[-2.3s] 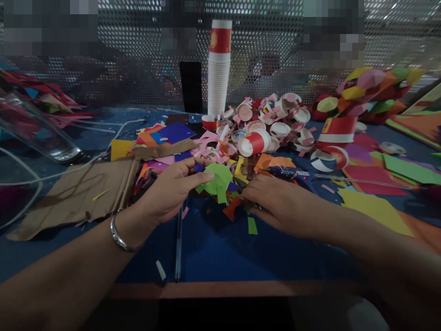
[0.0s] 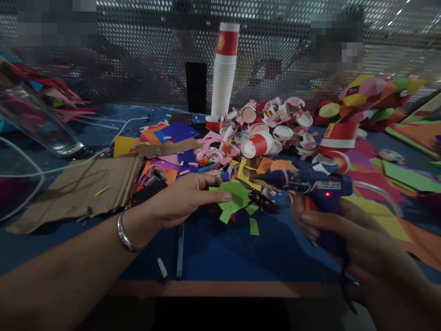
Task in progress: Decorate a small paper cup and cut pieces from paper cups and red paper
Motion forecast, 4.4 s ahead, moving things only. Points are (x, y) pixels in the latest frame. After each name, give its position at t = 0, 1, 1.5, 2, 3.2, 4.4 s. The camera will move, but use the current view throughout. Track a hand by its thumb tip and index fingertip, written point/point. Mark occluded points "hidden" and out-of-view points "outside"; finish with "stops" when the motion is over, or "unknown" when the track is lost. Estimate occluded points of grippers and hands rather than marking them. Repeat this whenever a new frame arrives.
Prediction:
blue hot glue gun: (314, 188) (310, 206) (311, 206) (317, 208) (316, 212) (309, 212)
left hand: (240, 196)/(239, 195) (239, 190)/(234, 201) (239, 190)/(234, 201) (237, 188)/(236, 199) (232, 182)/(233, 191) (234, 184)/(231, 195)
right hand: (297, 210)/(310, 227) (288, 218)/(312, 243) (290, 217)/(309, 241) (290, 219)/(298, 236) (292, 220)/(291, 228) (293, 223)/(300, 244)

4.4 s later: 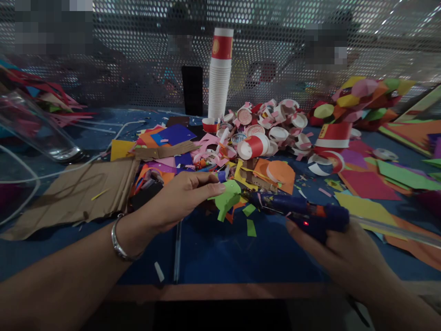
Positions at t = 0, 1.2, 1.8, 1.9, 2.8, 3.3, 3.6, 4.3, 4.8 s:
green paper turtle on a cut cup base: (228, 196) (224, 183) (223, 187) (224, 186) (226, 186) (230, 191) (232, 196) (233, 200) (234, 201)
blue hot glue gun: (305, 212) (282, 184) stops
small green paper piece: (249, 210) (249, 210) (249, 210) (248, 210) (253, 186) (259, 180) (256, 182) (251, 185) (248, 185)
left hand: (230, 186)/(227, 197) (219, 171)/(225, 176) (223, 176)/(226, 180) (223, 176)/(226, 179) (223, 177)/(224, 183) (234, 189)/(235, 186) (242, 198)/(245, 186) (248, 201)/(238, 198) (250, 203)/(242, 196)
right hand: (290, 224)/(297, 245) (256, 229)/(251, 222) (257, 209)/(248, 208) (255, 208)/(247, 209) (255, 190)/(256, 187) (256, 183)/(260, 178) (250, 191)/(259, 177) (245, 190)/(252, 186) (243, 190)/(249, 186)

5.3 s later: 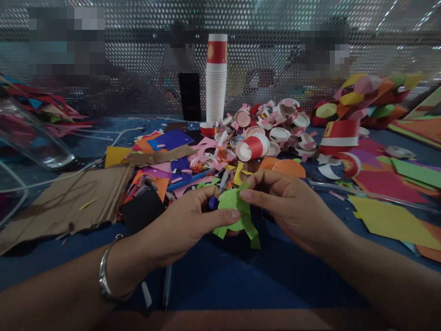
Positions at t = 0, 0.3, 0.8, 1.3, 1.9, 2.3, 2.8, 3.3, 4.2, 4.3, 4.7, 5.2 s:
green paper turtle on a cut cup base: (234, 210) (234, 210) (227, 197) (226, 195) (228, 196) (197, 159) (202, 162) (208, 167) (211, 171) (211, 171) (224, 198) (224, 215)
small green paper piece: (255, 241) (255, 241) (255, 241) (255, 241) (255, 241) (255, 241) (255, 241) (257, 241) (255, 245) (251, 240) (251, 216) (257, 214)
left hand: (249, 215)/(236, 207) (250, 214)/(238, 205) (238, 204)/(236, 196) (234, 198)/(235, 192) (235, 199)/(234, 200) (202, 162)/(194, 165) (206, 166)/(198, 169) (211, 170)/(206, 170) (213, 172)/(211, 171) (213, 171)/(211, 169) (230, 199)/(227, 185) (228, 215)/(231, 206)
right hand: (238, 196)/(247, 190) (239, 194)/(247, 187) (245, 185)/(247, 177) (243, 191)/(247, 185) (239, 200)/(241, 188) (250, 215)/(251, 212) (264, 234)/(258, 234) (263, 232)/(260, 237) (258, 231)/(259, 240) (259, 231)/(260, 240) (261, 215)/(262, 219) (261, 213)/(262, 211)

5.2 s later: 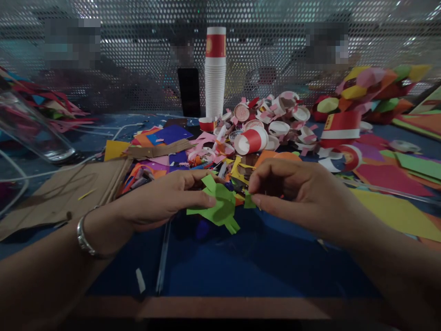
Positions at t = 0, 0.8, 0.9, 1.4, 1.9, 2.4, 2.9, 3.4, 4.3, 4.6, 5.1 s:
green paper turtle on a cut cup base: (217, 203) (219, 202) (219, 202) (222, 207) (224, 210) (223, 211) (223, 211) (224, 204) (225, 201) (227, 200) (228, 197)
small green paper piece: (249, 200) (249, 206) (246, 210) (239, 219) (239, 223) (238, 223) (238, 223) (240, 215) hidden hidden hidden
left hand: (221, 203)/(225, 195) (222, 198)/(228, 182) (221, 196)/(227, 177) (226, 204)/(229, 177) (229, 208)/(230, 181) (229, 207)/(229, 179) (228, 206)/(231, 181) (227, 199)/(227, 169) (224, 169)/(232, 177) (217, 164)/(231, 173) (211, 160)/(206, 183)
right hand: (254, 200)/(255, 198) (249, 202)/(250, 200) (247, 207)/(247, 204) (246, 215)/(237, 209) (245, 218)/(234, 211) (245, 217)/(236, 211) (242, 213)/(236, 208) (236, 201)/(237, 183) (236, 208)/(235, 183) (238, 205)/(234, 182) (235, 202)/(236, 190)

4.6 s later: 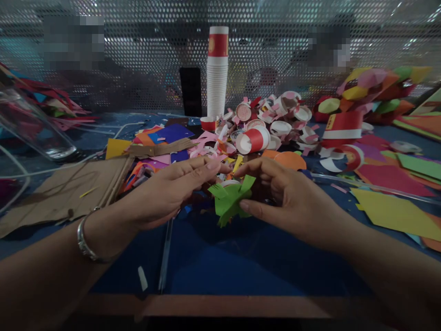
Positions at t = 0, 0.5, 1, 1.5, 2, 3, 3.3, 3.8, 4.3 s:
green paper turtle on a cut cup base: (229, 198) (231, 195) (237, 186) (231, 190) (231, 192) (232, 178) (231, 181) (228, 191) (231, 201)
left hand: (220, 162)/(233, 171) (214, 158)/(208, 181) (230, 193)/(227, 170) (236, 206)/(228, 184) (235, 203)/(226, 187) (212, 180)/(225, 174) (207, 173)/(219, 155) (232, 203)/(225, 168) (239, 209)/(229, 167)
right hand: (241, 203)/(236, 180) (238, 200)/(238, 188) (238, 199)/(242, 184) (237, 202)/(240, 191) (234, 202)/(239, 188) (240, 193)/(239, 162) (240, 194)/(238, 165) (237, 183)/(239, 181) (236, 182)/(241, 183)

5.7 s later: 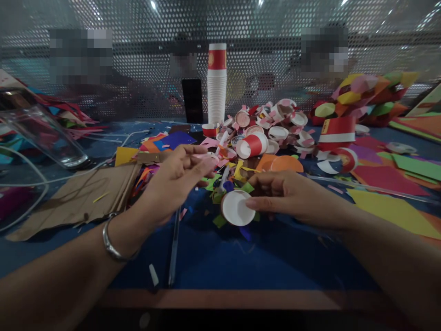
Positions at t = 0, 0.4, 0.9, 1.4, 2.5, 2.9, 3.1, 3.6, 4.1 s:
green paper turtle on a cut cup base: (238, 208) (244, 234) (243, 232) (243, 232) (243, 232) (243, 232) (243, 232) (243, 232) (243, 227)
clear ballpoint pen: (174, 244) (174, 244) (174, 244) (174, 244) (225, 234) (246, 230) (280, 204) (293, 158) (310, 160)
left hand: (216, 158)/(208, 153) (216, 169)/(215, 163) (214, 165)/(200, 190) (231, 198)/(216, 209) unknown
right hand: (241, 208)/(247, 204) (245, 229)/(244, 217) (259, 181)/(258, 188) (270, 165)/(266, 168) (260, 179)/(259, 182) (247, 201)/(239, 186) (257, 199)/(240, 183) (278, 158)/(262, 157) (274, 167)/(272, 166)

